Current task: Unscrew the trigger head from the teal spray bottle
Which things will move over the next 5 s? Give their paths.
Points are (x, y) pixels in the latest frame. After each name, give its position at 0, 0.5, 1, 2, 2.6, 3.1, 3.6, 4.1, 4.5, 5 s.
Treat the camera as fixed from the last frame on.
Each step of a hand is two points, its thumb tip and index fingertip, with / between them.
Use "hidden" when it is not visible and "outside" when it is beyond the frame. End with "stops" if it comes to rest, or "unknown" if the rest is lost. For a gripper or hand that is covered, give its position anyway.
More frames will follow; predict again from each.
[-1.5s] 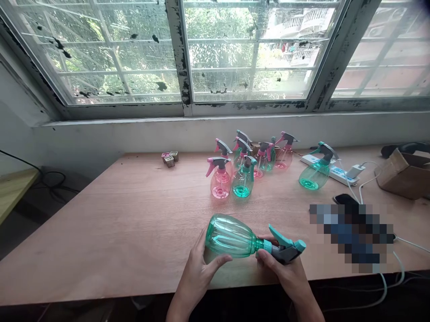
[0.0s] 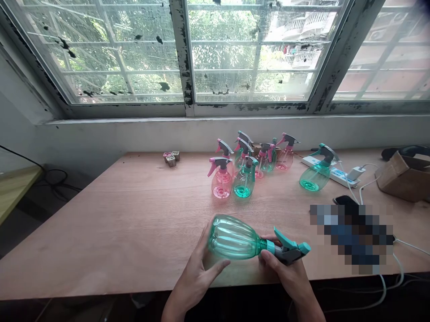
left hand: (229, 258)/(214, 219) (230, 259)/(207, 217) (231, 263)/(208, 217) (230, 261)/(207, 217) (227, 255)/(209, 218) (229, 259)/(211, 218) (232, 261)/(215, 217) (233, 259)/(215, 217) (232, 259)/(216, 218) (236, 268)/(214, 218)

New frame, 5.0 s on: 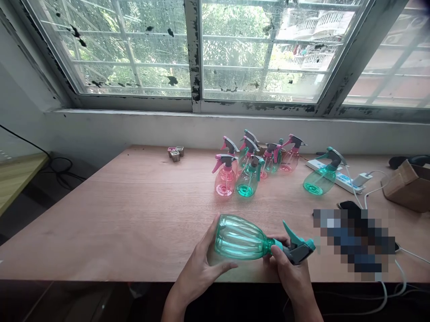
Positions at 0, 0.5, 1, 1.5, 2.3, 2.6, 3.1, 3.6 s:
teal spray bottle with trigger head: (254, 241) (253, 242) (248, 240) (246, 237) (246, 234) (255, 234) (255, 235) (251, 237)
left hand: (238, 264)/(217, 214) (242, 279)/(215, 213) (234, 253)/(216, 212) (226, 239)/(222, 215) (221, 235)/(219, 222) (227, 243)/(222, 225) (230, 245)/(221, 222) (229, 248)/(219, 221)
right hand: (271, 244)/(269, 241) (270, 244)/(268, 241) (264, 246)/(262, 241) (260, 245)/(261, 240) (258, 248)/(260, 238) (271, 243)/(270, 240) (270, 244)/(269, 239) (263, 250)/(265, 240)

